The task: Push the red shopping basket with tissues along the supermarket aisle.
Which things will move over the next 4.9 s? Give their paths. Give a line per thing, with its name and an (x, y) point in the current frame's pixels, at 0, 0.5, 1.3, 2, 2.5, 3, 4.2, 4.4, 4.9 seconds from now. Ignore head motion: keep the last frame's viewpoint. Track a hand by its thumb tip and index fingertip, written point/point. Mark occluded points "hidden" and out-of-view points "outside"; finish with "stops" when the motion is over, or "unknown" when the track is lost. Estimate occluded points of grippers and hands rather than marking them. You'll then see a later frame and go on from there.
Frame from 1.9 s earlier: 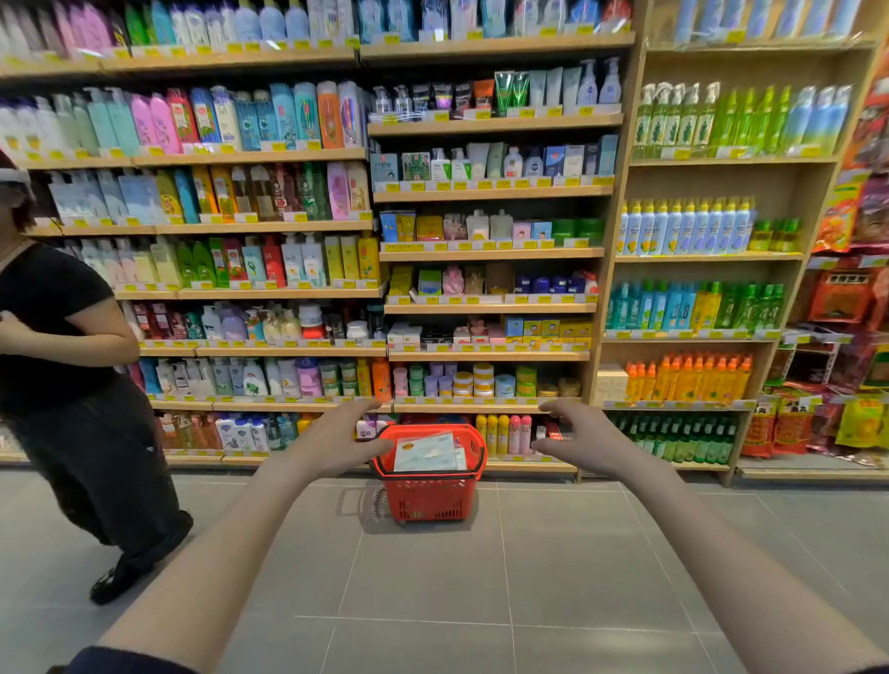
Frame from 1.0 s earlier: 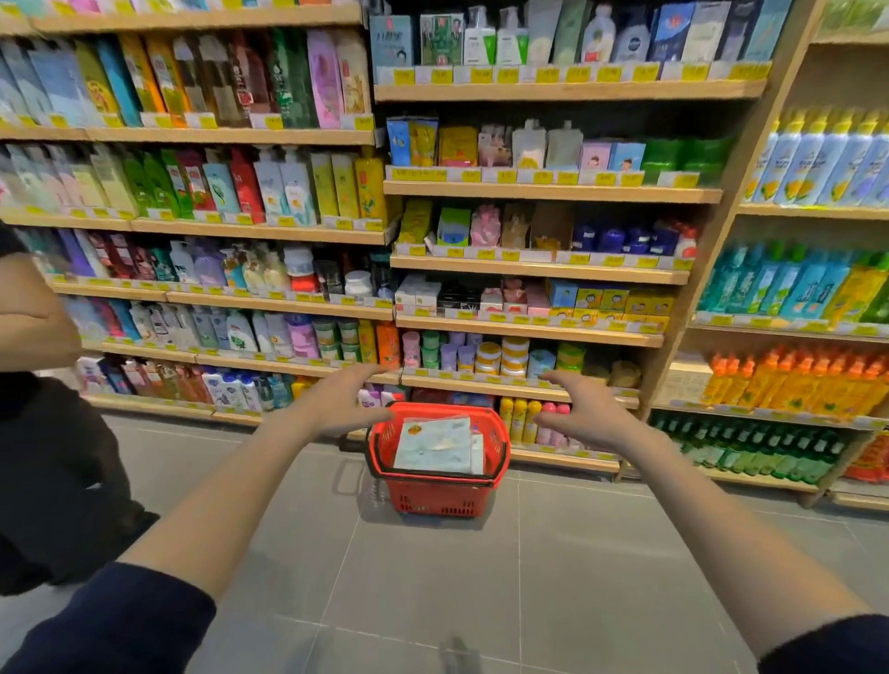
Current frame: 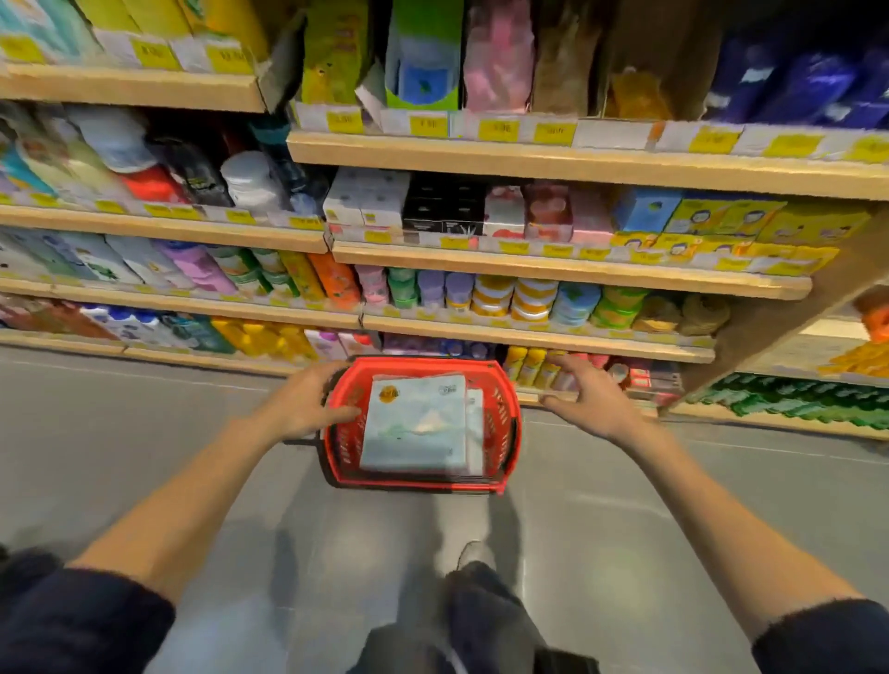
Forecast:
red shopping basket: (421, 425) (421, 425) (416, 435) (407, 416) (323, 399) (116, 367) outside outside outside
light blue tissue pack: (414, 422) (414, 422) (418, 416) (398, 393) (314, 381) (52, 363) outside outside outside
light blue tissue pack: (475, 429) (475, 429) (473, 422) (469, 394) (425, 367) (219, 299) outside outside outside
left hand: (364, 416)/(356, 371) (367, 418)/(352, 397) (352, 421)/(343, 390) (312, 388)/(306, 365) (165, 378)/(146, 360) outside outside outside outside
right hand: (540, 399)/(547, 357) (508, 412)/(516, 387) (493, 425)/(509, 399) (499, 386)/(500, 354) (453, 347)/(465, 306) (272, 246)/(267, 177) outside outside outside

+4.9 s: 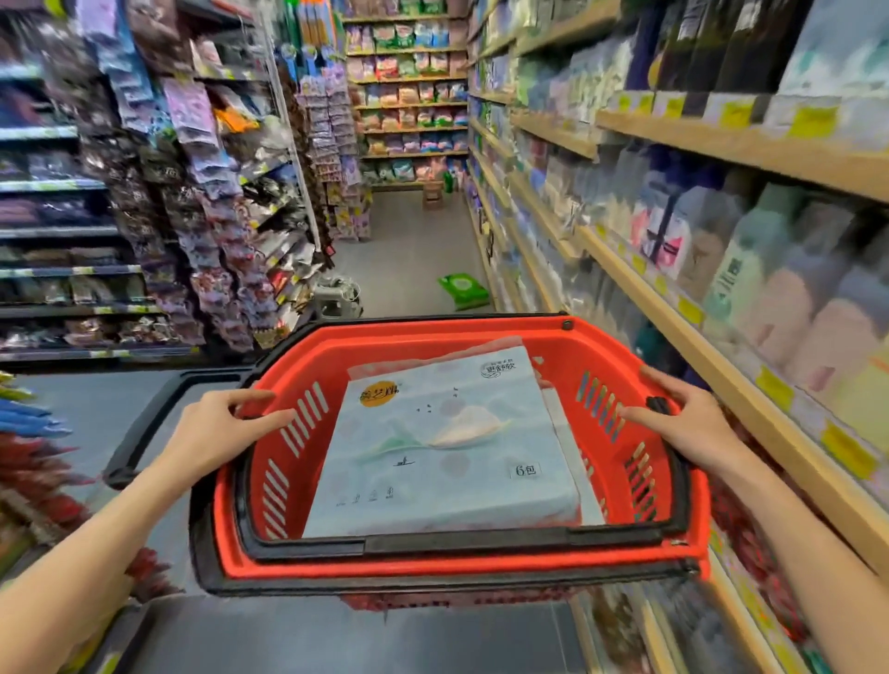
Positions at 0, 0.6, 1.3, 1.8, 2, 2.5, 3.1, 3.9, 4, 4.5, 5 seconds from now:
red shopping basket: (456, 456) (426, 318) (395, 252) (388, 224) (381, 218) (395, 207) (428, 202) (449, 222) (449, 226) (456, 261) (467, 302)
light blue tissue pack: (440, 442) (416, 303) (392, 238) (384, 211) (378, 206) (393, 196) (429, 191) (450, 209) (451, 212) (461, 246) (472, 286)
light blue tissue pack: (575, 459) (485, 286) (434, 226) (420, 200) (410, 197) (418, 193) (446, 193) (448, 217) (448, 221) (461, 256) (474, 297)
left hand: (300, 408)/(281, 394) (333, 284)/(319, 285) (335, 222)/(326, 222) (338, 196)/(331, 199) (336, 189)/(331, 192) (362, 178)/(359, 180) (410, 173)/(409, 177) (455, 195)/(458, 199) (456, 200)/(459, 204) (464, 231)/(467, 236) (473, 271)/(477, 276)
right hand: (620, 414)/(636, 367) (517, 276)/(528, 255) (460, 225)/(469, 211) (441, 201)/(449, 189) (432, 199)/(442, 189) (436, 195)/(451, 189) (459, 195)/(475, 195) (453, 217)/(466, 222) (454, 220)/(467, 225) (462, 260)/(474, 264) (472, 296)/(485, 307)

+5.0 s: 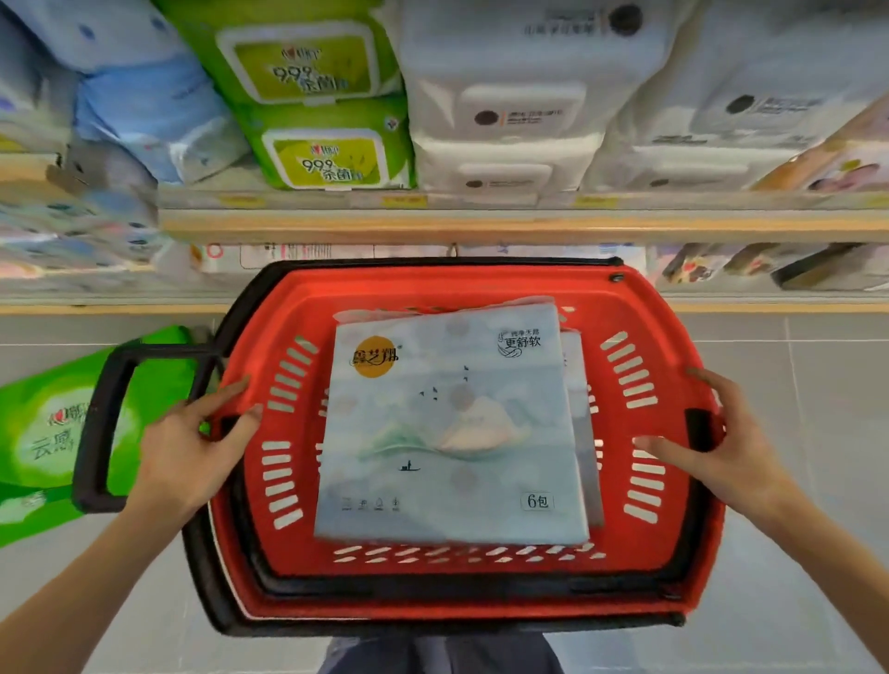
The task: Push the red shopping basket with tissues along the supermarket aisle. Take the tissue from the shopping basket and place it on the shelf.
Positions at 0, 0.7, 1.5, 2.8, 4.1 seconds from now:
red shopping basket: (465, 445) (477, 415) (479, 430) (479, 430) hidden
light blue tissue pack: (450, 424) (469, 394) (472, 403) (445, 383) hidden
light blue tissue pack: (582, 424) (580, 393) (584, 395) hidden hidden
left hand: (257, 404)/(247, 379) (302, 403)/(284, 362) (402, 451)/(372, 369) (334, 476)/(212, 253) unknown
right hand: (633, 441)/(679, 371) (648, 389)/(669, 358) (578, 444)/(598, 374) (588, 499)/(687, 240) unknown

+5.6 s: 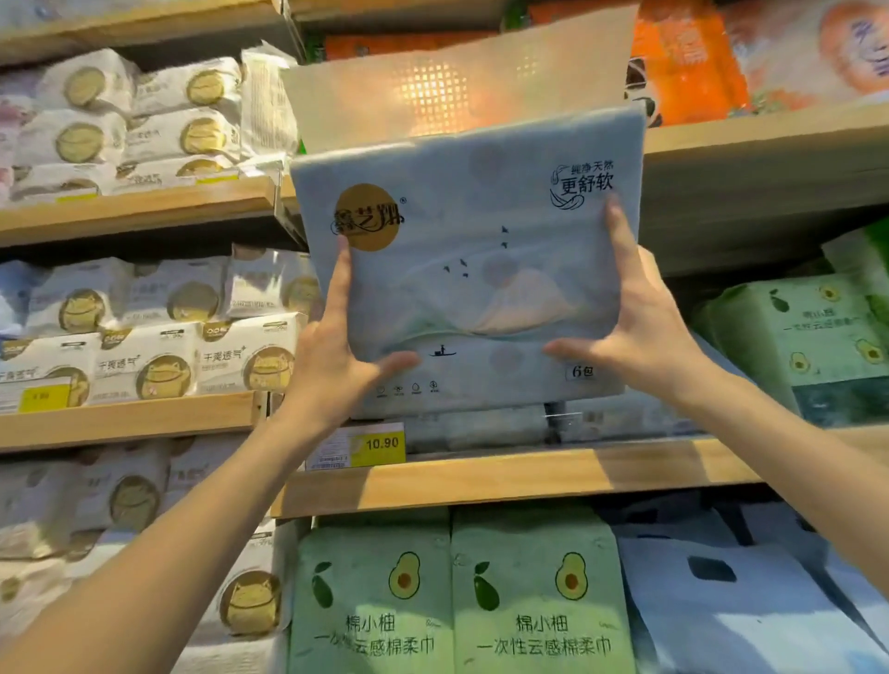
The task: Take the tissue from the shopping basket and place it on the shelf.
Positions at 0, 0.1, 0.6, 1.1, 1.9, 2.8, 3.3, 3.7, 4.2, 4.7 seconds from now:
light blue tissue pack: (469, 261) (467, 277) (466, 341) (466, 352) (466, 357) stops
left hand: (425, 350)/(344, 234) (423, 355)/(346, 245) (420, 393)/(369, 287) (422, 393)/(377, 304) (415, 390)/(382, 304) (430, 457)/(401, 377) outside/(438, 593) unknown
right hand: (541, 340)/(615, 191) (534, 353)/(605, 207) (527, 387)/(557, 271) (525, 390)/(545, 289) (533, 385)/(548, 292) (617, 429)/(613, 359) outside/(777, 647) unknown

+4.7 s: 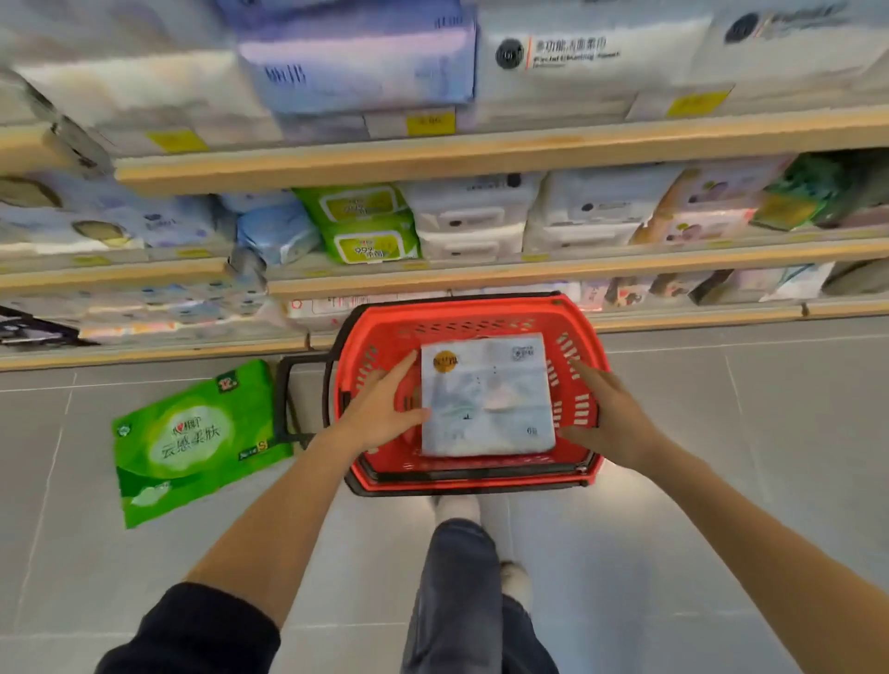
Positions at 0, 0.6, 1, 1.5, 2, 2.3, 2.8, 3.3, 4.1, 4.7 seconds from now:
light blue tissue pack: (486, 395) (486, 390) (487, 391) (486, 386) (511, 334) (687, 97) hidden hidden hidden hidden
left hand: (432, 411)/(411, 350) (452, 420)/(431, 372) (452, 435)/(428, 377) (450, 432)/(422, 365) (450, 398)/(406, 283) (516, 326)/outside unknown
right hand: (559, 433)/(571, 356) (523, 426)/(528, 370) (518, 425)/(525, 364) (522, 427)/(530, 359) (574, 398)/(607, 285) (789, 301)/outside unknown

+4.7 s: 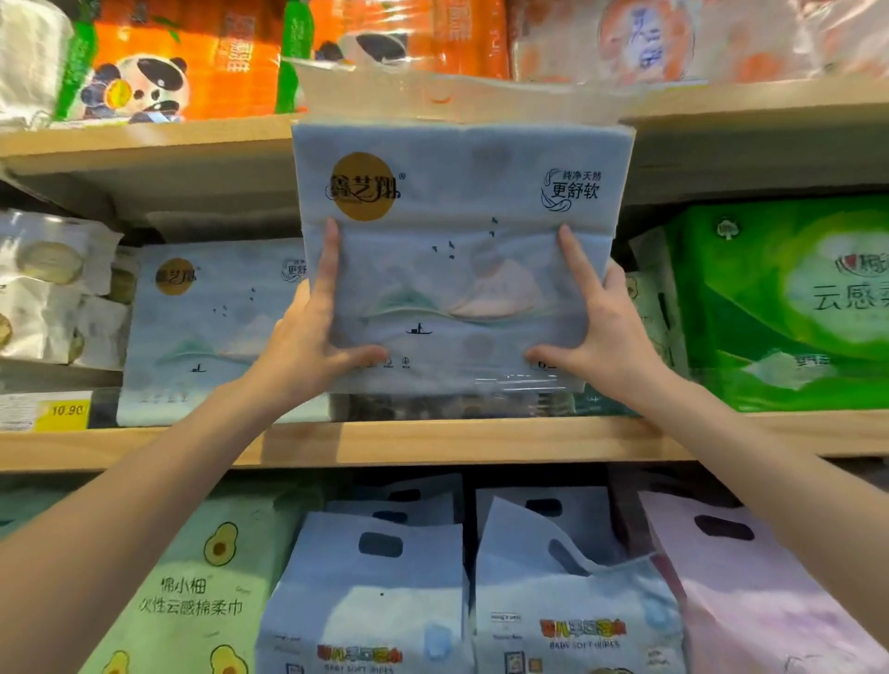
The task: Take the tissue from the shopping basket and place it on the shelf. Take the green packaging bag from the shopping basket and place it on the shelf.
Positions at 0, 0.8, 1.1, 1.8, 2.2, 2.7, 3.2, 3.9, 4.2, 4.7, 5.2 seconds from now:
light blue tissue pack: (458, 258) (450, 320) (450, 324) (442, 317) (442, 317) (442, 317) (442, 317) hidden hidden hidden hidden
left hand: (395, 345)/(330, 208) (397, 368)/(361, 269) (397, 369)/(362, 276) (374, 353)/(355, 296) (341, 362)/(337, 314) (288, 573)/(321, 464) unknown
right hand: (524, 350)/(564, 222) (527, 370)/(523, 272) (534, 367)/(516, 278) (527, 353)/(526, 280) (515, 359)/(524, 295) (570, 575)/(571, 466) unknown

